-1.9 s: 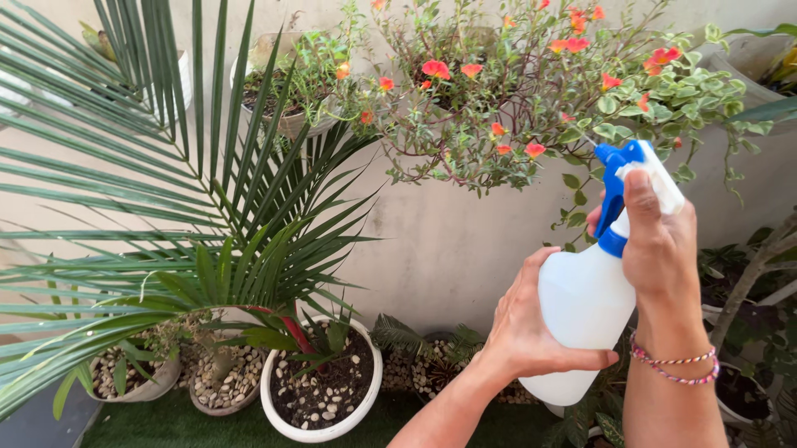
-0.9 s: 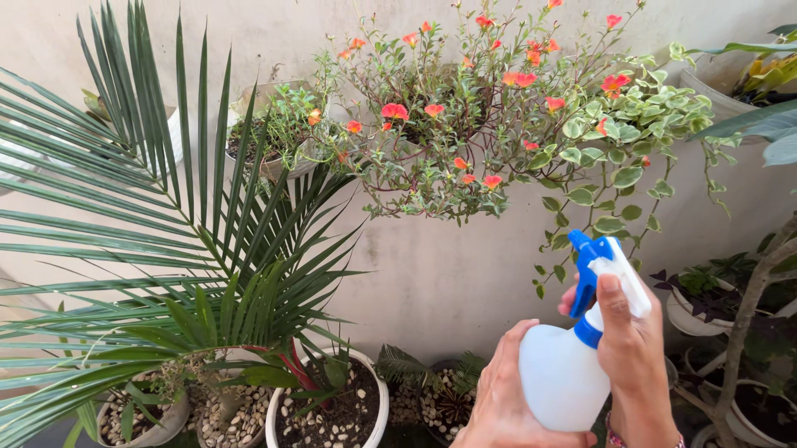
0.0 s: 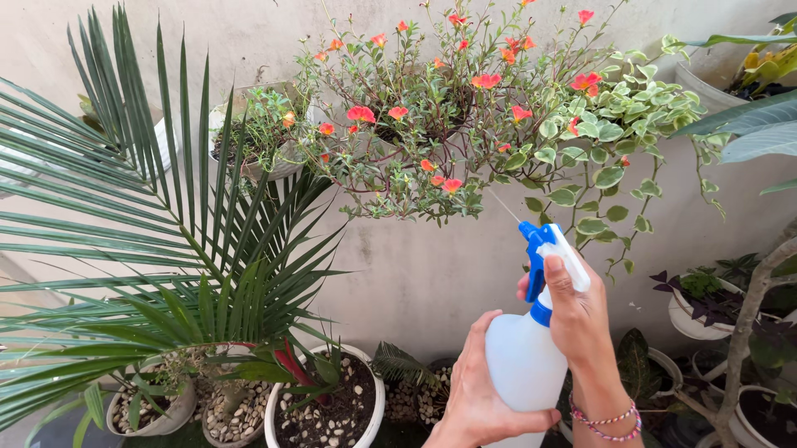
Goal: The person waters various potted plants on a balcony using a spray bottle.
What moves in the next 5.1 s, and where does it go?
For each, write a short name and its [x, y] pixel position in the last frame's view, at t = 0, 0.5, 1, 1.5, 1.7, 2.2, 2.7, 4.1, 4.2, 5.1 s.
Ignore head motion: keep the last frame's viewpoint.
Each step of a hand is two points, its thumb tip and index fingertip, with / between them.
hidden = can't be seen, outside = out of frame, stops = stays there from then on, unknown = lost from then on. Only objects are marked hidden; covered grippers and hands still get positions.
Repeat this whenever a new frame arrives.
white spray bottle with blue trigger: [532, 341] [499, 328] [502, 334] [450, 339] [449, 342] [434, 333] [417, 318] [419, 342] [421, 342] [425, 348]
left hand: [554, 414]/[493, 311] [531, 392]/[470, 296] [533, 379]/[450, 278] [475, 314]/[426, 245] [468, 319]/[428, 249] [459, 285]/[425, 251] [430, 262]/[400, 234] [431, 283]/[401, 263] [432, 284]/[404, 274] [437, 293]/[403, 272]
right hand: [555, 258]/[529, 254] [535, 414]/[518, 318] [488, 426]/[495, 345] [439, 417]/[458, 333] [426, 405]/[455, 322] [411, 386]/[453, 302] [401, 372]/[441, 285] [406, 401]/[440, 308] [406, 401]/[442, 308] [410, 409]/[445, 315]

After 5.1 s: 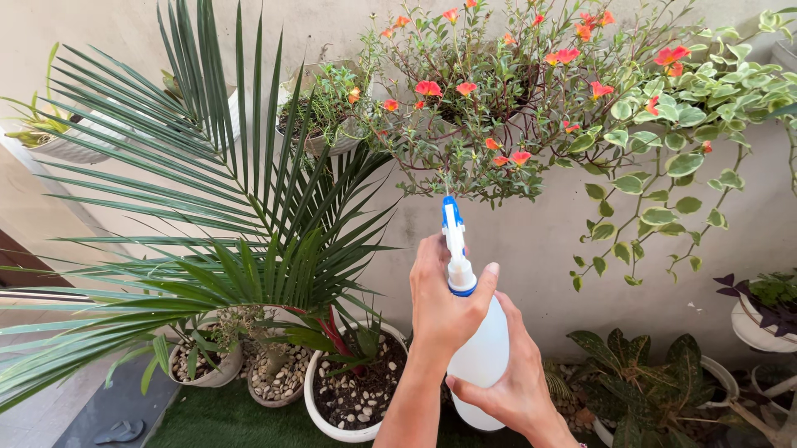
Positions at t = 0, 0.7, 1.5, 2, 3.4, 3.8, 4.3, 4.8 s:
white spray bottle with blue trigger: [474, 321] [474, 324] [476, 324] [480, 326] [484, 327] [506, 329] [551, 321] [587, 277]
left hand: [491, 266]/[458, 243] [490, 271]/[460, 262] [494, 270]/[462, 258] [498, 272]/[463, 263] [510, 277]/[473, 243] [539, 281]/[499, 236] [595, 269]/[547, 225] [639, 226]/[580, 191]
right hand: [454, 379]/[495, 294] [453, 382]/[495, 295] [454, 381]/[498, 295] [457, 383]/[499, 295] [458, 384]/[504, 298] [478, 387]/[527, 301] [514, 376]/[562, 299] [551, 339]/[586, 259]

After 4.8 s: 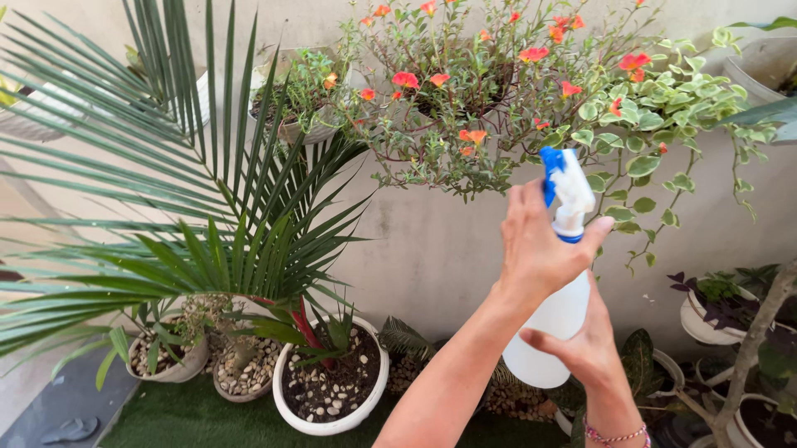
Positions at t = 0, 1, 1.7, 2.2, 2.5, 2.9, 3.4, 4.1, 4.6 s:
white spray bottle with blue trigger: [557, 273] [571, 257] [568, 249] [563, 251] [553, 262] [523, 274] [505, 278] [482, 282] [457, 299]
left hand: [606, 223]/[552, 189] [618, 203]/[558, 175] [614, 195]/[556, 172] [608, 199]/[554, 179] [596, 208]/[547, 189] [561, 221]/[520, 203] [542, 226]/[497, 209] [511, 231]/[475, 228] [485, 245]/[444, 232]
right hand: [522, 333]/[556, 255] [542, 316]/[573, 247] [537, 310]/[568, 241] [535, 315]/[565, 242] [526, 323]/[560, 246] [500, 335]/[528, 260] [481, 338]/[511, 266] [461, 340]/[497, 259] [441, 358]/[476, 274]

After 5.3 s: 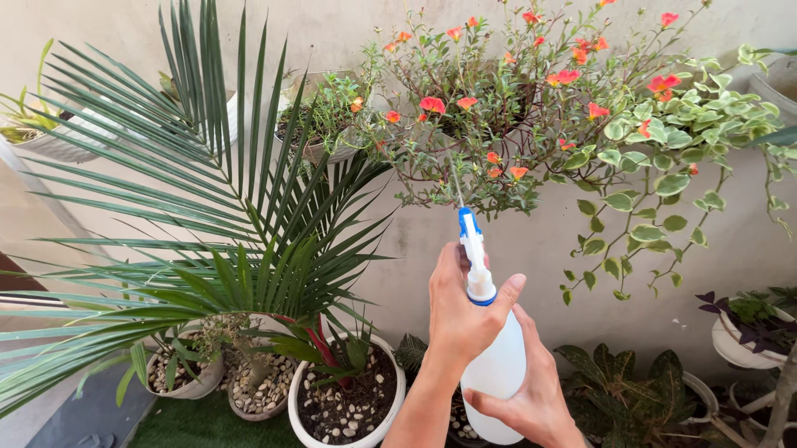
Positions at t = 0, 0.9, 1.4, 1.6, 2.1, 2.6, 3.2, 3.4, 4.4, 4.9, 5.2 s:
white spray bottle with blue trigger: [489, 330] [532, 342] [564, 344] [566, 340] [566, 333] [560, 330] [528, 328] [518, 329] [511, 335] [514, 329] [513, 326]
left hand: [520, 277]/[479, 251] [569, 293]/[521, 246] [615, 299]/[562, 252] [614, 295]/[567, 282] [614, 290]/[570, 275] [607, 286]/[559, 274] [566, 280]/[520, 265] [557, 282]/[502, 246] [549, 288]/[502, 265] [560, 281]/[501, 244] [559, 277]/[504, 257]
right hand: [471, 390]/[504, 299] [504, 398]/[543, 311] [528, 400]/[569, 323] [533, 396]/[576, 318] [531, 389]/[573, 316] [525, 384]/[571, 313] [504, 388]/[538, 304] [495, 391]/[523, 308] [486, 395]/[522, 311] [492, 390]/[525, 304] [492, 387]/[528, 299]

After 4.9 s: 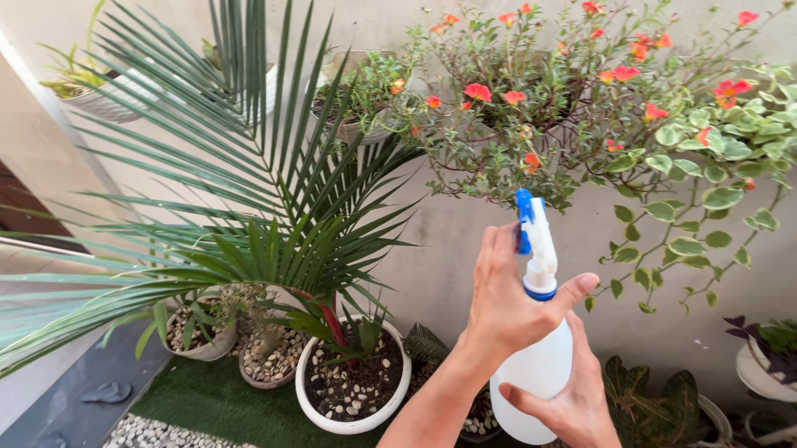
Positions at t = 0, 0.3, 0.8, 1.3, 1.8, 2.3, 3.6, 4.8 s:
white spray bottle with blue trigger: [536, 325] [534, 322] [560, 324] [603, 315] [607, 302] [587, 294] [529, 321] [500, 339]
left hand: [591, 280]/[531, 238] [589, 277]/[533, 252] [621, 283]/[565, 255] [679, 275]/[618, 250] [685, 264]/[616, 247] [656, 248]/[600, 224] [573, 269]/[522, 239] [550, 300]/[501, 281]
right hand: [505, 384]/[547, 303] [505, 380]/[550, 298] [524, 380]/[576, 303] [559, 371]/[613, 300] [565, 359]/[612, 292] [552, 355]/[595, 280] [503, 375]/[542, 289] [471, 390]/[518, 318]

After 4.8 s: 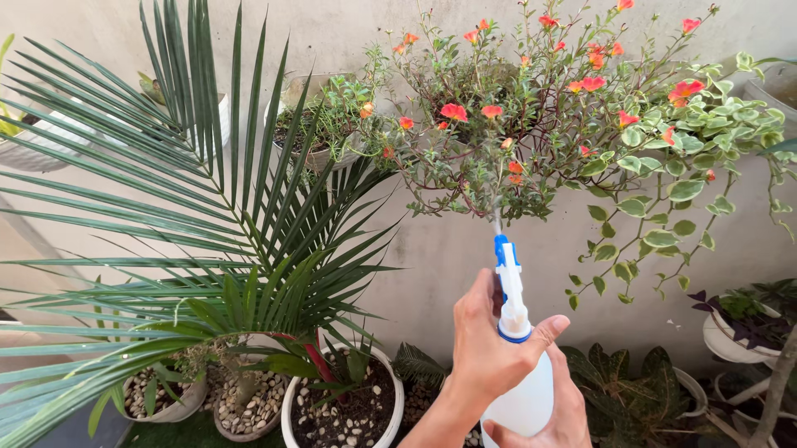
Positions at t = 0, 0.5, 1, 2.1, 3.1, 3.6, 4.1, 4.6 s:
white spray bottle with blue trigger: [516, 361] [514, 375] [509, 395] [503, 387] [374, 294] [391, 298] [400, 310] [398, 310]
left hand: [566, 317]/[511, 303] [568, 349]/[512, 303] [558, 408]/[490, 287] outside/[457, 369] [378, 382]/[364, 301] [395, 389]/[377, 302] [406, 404]/[384, 311] [403, 403]/[378, 314]
right hand: [492, 417]/[523, 333] [483, 423]/[521, 358] outside/[522, 357] [497, 441]/[505, 343] [363, 195]/[369, 208] [379, 193]/[385, 197] [393, 204]/[394, 207] [395, 208]/[392, 212]

